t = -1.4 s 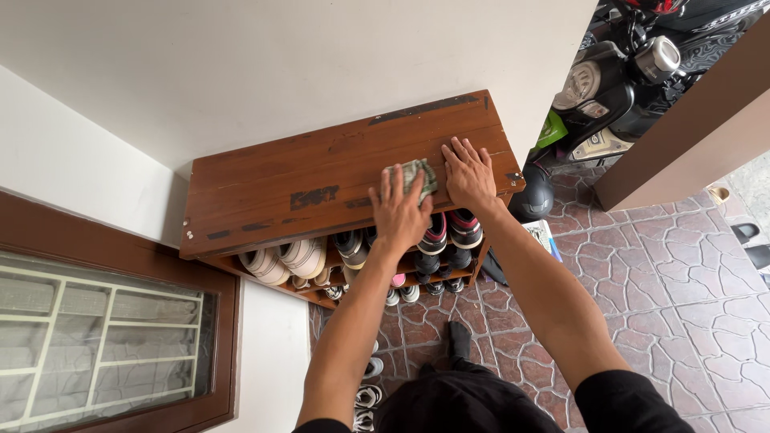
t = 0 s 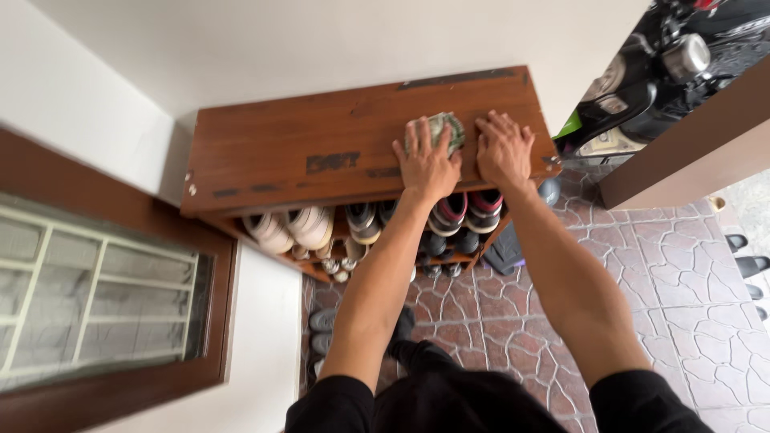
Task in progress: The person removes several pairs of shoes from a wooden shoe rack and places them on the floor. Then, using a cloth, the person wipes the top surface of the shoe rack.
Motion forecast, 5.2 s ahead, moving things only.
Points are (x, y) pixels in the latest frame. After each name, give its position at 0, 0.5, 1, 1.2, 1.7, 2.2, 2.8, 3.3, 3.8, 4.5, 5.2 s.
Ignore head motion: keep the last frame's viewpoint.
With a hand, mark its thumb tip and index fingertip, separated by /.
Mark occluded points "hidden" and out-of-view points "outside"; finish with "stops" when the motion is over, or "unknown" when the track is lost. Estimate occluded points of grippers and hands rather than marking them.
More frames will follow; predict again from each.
green checkered cloth: (442, 133) (411, 133) (416, 151) (397, 139) (412, 159) (418, 136) (406, 127) (402, 144) (413, 131) (385, 134) (389, 106)
left hand: (457, 154)/(446, 124) (427, 148)/(413, 122) (429, 168)/(417, 142) (414, 155)/(400, 130) (427, 177)/(415, 149) (436, 152)/(419, 128) (426, 142)/(405, 118) (421, 160)/(403, 134) (428, 139)/(414, 118) (299, 144)/(284, 124) (300, 140)/(285, 119)
right hand: (483, 136)/(481, 120) (486, 134)/(483, 119) (485, 135)/(483, 119) (486, 136)/(483, 119) (484, 137)/(482, 120) (484, 141)/(483, 124) (478, 134)/(486, 119) (478, 130)/(486, 119) (465, 131)/(472, 110) (361, 155)/(377, 122) (365, 122)/(382, 91)

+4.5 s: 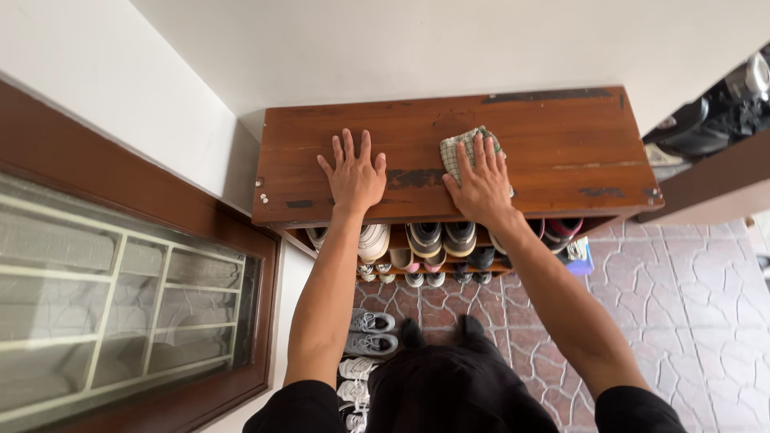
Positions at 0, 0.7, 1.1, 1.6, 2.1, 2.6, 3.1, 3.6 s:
green checkered cloth: (472, 154) (473, 122) (492, 127) (465, 118) (471, 111) (454, 130) (449, 114) (471, 134)
right hand: (445, 174)/(462, 140) (446, 137)/(465, 105) (465, 142)/(487, 112) (442, 135)/(457, 103) (442, 125)/(462, 95) (431, 148)/(447, 116) (424, 132)/(438, 100) (448, 151)/(463, 119)

